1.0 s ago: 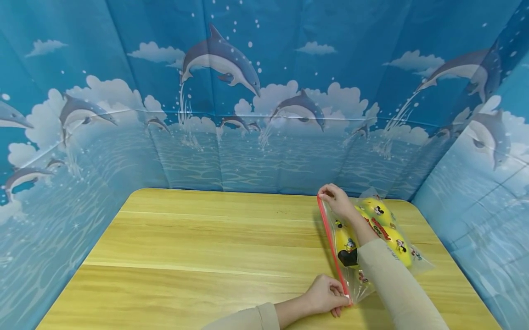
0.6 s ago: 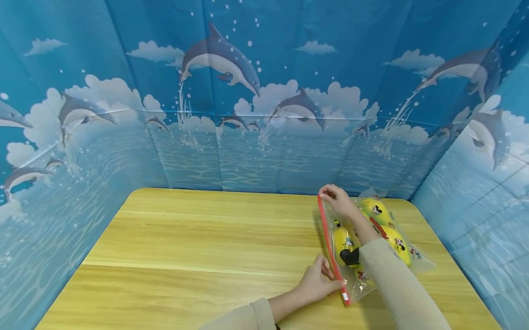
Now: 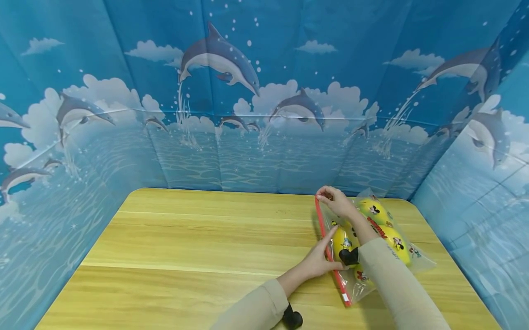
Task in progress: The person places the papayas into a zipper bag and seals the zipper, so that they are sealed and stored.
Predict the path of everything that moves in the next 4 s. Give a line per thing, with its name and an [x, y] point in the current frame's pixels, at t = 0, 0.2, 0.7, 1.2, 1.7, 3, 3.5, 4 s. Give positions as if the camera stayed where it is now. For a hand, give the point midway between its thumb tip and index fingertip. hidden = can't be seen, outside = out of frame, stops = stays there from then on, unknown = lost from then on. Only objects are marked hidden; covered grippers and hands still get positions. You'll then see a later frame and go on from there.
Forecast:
clear cartoon-print zipper bag of papayas: [368, 246] [368, 245] [368, 245] [369, 245] [369, 245] [312, 247] [283, 250] [263, 253]
right hand: [325, 197] [326, 199] [366, 191] [400, 214] [401, 221] [358, 237] [327, 240] [309, 243]

